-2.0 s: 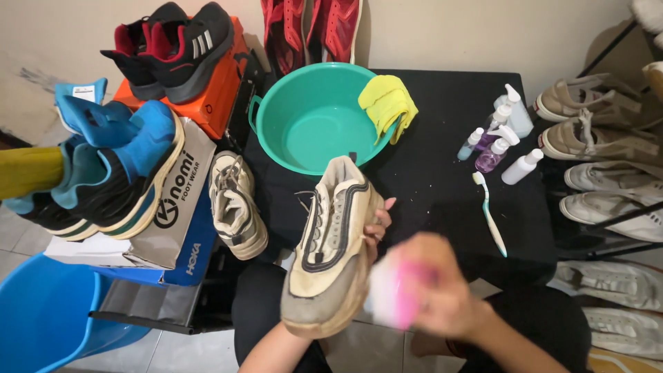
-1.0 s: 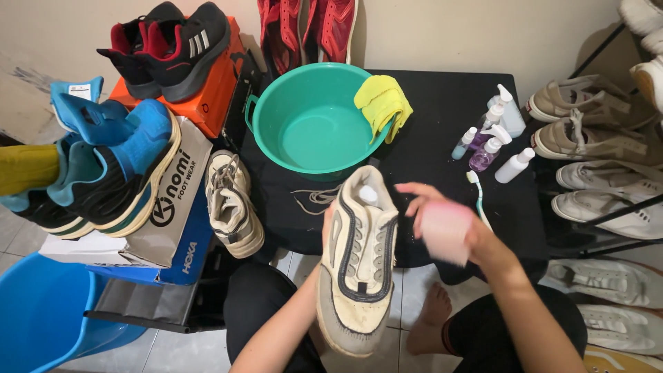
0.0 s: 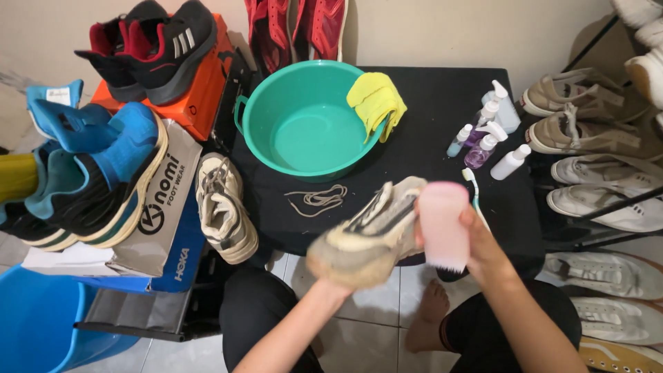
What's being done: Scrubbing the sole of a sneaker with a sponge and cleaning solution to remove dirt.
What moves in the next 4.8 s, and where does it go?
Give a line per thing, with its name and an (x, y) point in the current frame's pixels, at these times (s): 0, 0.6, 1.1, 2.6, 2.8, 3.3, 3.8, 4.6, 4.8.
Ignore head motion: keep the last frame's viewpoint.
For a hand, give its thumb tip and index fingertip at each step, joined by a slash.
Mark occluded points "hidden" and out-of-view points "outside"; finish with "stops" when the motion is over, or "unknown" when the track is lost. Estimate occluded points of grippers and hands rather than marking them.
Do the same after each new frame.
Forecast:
beige sneaker without laces: (368, 236) (356, 205) (353, 196) (345, 196) stops
pink scrub brush: (444, 226) (415, 196) (359, 236) (383, 220) (413, 210) (376, 221) (434, 198) (426, 193) (389, 221)
left hand: (308, 227)/(318, 190) (339, 209)/(314, 188) (331, 200)/(310, 192) (316, 200)/(303, 195) (313, 200)/(300, 195) (314, 200)/(300, 194) (305, 202)/(296, 196) stops
right hand: (465, 217)/(420, 208) (428, 182)/(396, 185) (347, 259)/(351, 216) (375, 240)/(372, 201) (408, 229)/(402, 194) (364, 244)/(365, 202) (427, 218)/(425, 181) (413, 211)/(420, 171) (386, 236)/(380, 206)

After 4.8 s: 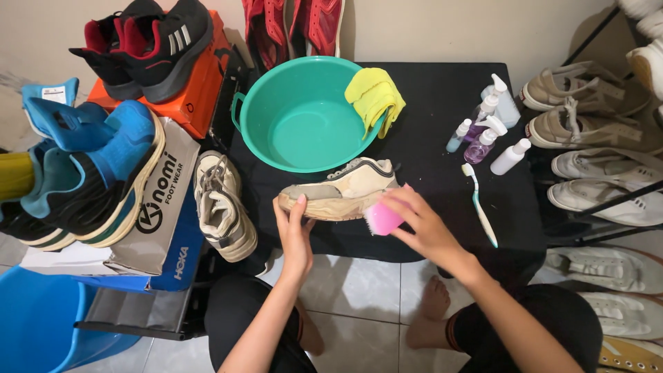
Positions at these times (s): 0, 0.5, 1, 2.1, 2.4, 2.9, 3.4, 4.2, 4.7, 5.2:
beige sneaker without laces: (343, 192) (342, 192) (350, 195) (346, 195) (352, 196) (350, 196) (355, 197) (358, 196) (366, 197) (353, 194)
pink scrub brush: (387, 216) (395, 208) (371, 229) (395, 217) (401, 215) (395, 217) (397, 218) (401, 218) (395, 232) (452, 178)
left hand: (303, 196)/(294, 191) (306, 195)/(295, 191) (317, 202)/(301, 197) (315, 199)/(301, 192) (319, 201)/(305, 189) (304, 200)/(309, 190) (311, 199)/(314, 188) (315, 200)/(319, 187) (328, 207)/(328, 193) (288, 182)/(304, 177)
right hand: (385, 231)/(378, 200) (383, 229)/(395, 185) (364, 245)/(362, 219) (392, 236)/(393, 207) (388, 237)/(396, 201) (393, 240)/(381, 217) (391, 241)/(383, 212) (402, 236)/(386, 215) (391, 250)/(378, 228) (436, 195)/(481, 151)

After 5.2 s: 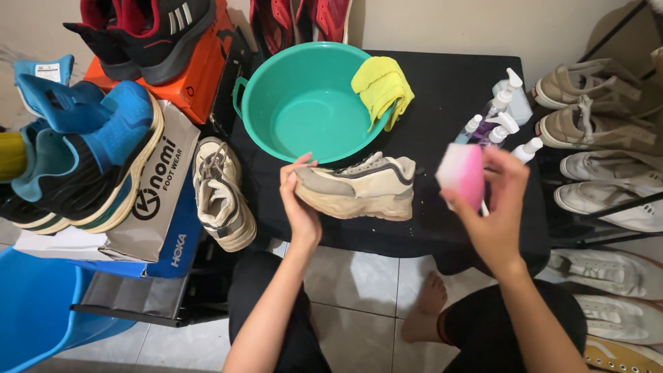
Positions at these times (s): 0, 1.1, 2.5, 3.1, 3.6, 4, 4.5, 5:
beige sneaker without laces: (357, 189) (359, 195) (362, 200) (366, 200) (365, 198) (367, 199) (366, 198) (370, 202)
pink scrub brush: (462, 177) (395, 208) (430, 199) (431, 224) (398, 246) (399, 236) (405, 250) (454, 243)
left hand: (291, 174)/(307, 169) (300, 189)/(313, 180) (303, 200)/(317, 186) (310, 203)/(321, 189) (306, 198)/(318, 186) (309, 198)/(321, 186) (307, 198)/(318, 187) (314, 202)/(326, 184)
right hand: (444, 194)/(495, 149) (383, 219)/(404, 192) (411, 215)/(436, 174) (418, 247)/(416, 200) (396, 265)/(388, 230) (384, 252)/(384, 202) (385, 256)/(384, 203) (434, 244)/(429, 189)

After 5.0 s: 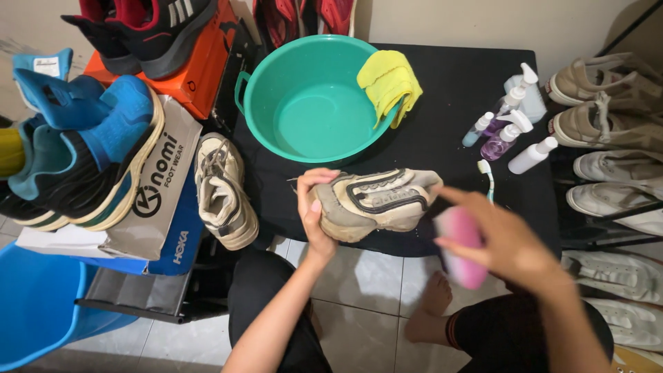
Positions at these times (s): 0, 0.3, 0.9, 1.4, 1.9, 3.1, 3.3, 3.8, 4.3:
beige sneaker without laces: (375, 203) (380, 205) (383, 192) (367, 189) (367, 196) (386, 215) (373, 212) (363, 209) (374, 215)
pink scrub brush: (461, 247) (453, 264) (433, 264) (454, 226) (463, 215) (444, 216) (482, 188) (452, 189) (386, 228)
left hand: (317, 203)/(329, 183) (320, 207)/(334, 182) (357, 197)/(352, 162) (317, 179)/(326, 180) (338, 193)/(338, 199) (396, 267)/(367, 199) (372, 263)/(338, 198) (360, 264)/(313, 213) (380, 269)/(343, 216)
right hand: (441, 247)/(436, 190) (431, 251)/(419, 194) (415, 265)/(412, 177) (451, 203)/(438, 155) (475, 204)/(434, 190) (452, 211)/(420, 174) (517, 161)/(459, 154) (470, 175)/(446, 173) (377, 249)/(381, 215)

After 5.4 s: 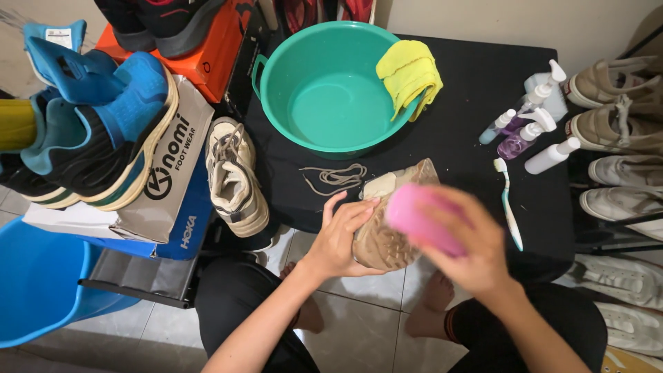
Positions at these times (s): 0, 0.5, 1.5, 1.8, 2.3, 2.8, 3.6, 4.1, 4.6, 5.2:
beige sneaker without laces: (394, 216) (390, 216) (387, 210) (388, 209) (393, 202) (387, 200) (387, 194) stops
pink scrub brush: (427, 219) (431, 200) (438, 208) (438, 212) (414, 249) (445, 207) (417, 243) (441, 221) (419, 245) (422, 246)
left hand: (396, 270)/(374, 211) (391, 266)/(369, 208) (388, 260)/(358, 199) (390, 257)/(362, 198) (389, 256)/(360, 196) (392, 248)/(355, 187) (386, 242)/(350, 187) (390, 245)/(353, 186) (386, 244)/(350, 188) (386, 239)/(346, 183)
right hand: (411, 241)/(418, 207) (422, 215)/(420, 193) (429, 223)/(427, 199) (427, 231)/(426, 205) (409, 275)/(408, 246) (432, 213)/(437, 198) (402, 258)/(400, 241) (424, 241)/(433, 208) (405, 265)/(409, 242) (407, 264)/(406, 242)

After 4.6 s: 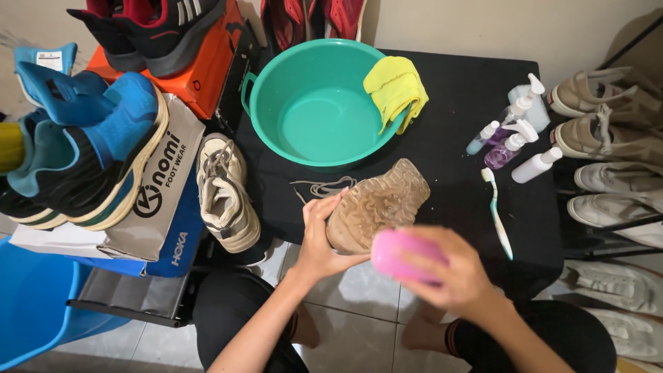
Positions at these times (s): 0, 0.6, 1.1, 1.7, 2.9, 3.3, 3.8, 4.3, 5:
beige sneaker without laces: (377, 207) (376, 204) (370, 199) (369, 199) (376, 204) (378, 206) (381, 210) (381, 213) (385, 220)
pink scrub brush: (409, 257) (411, 258) (430, 223) (431, 219) (410, 253) (413, 245) (429, 243) (429, 227) (439, 222)
left hand: (377, 256)/(340, 201) (377, 251)/(336, 197) (372, 246)/(328, 192) (372, 245)/(327, 194) (377, 254)/(337, 201) (379, 258)/(338, 204) (384, 265)/(346, 209) (384, 267)/(350, 212) (386, 270)/(359, 217)
right hand: (396, 277)/(398, 254) (398, 276)/(395, 254) (420, 242)/(424, 217) (419, 235)/(428, 207) (403, 277)/(403, 245) (405, 273)/(411, 222) (421, 270)/(425, 223) (419, 245)/(427, 207) (424, 238)/(430, 208)

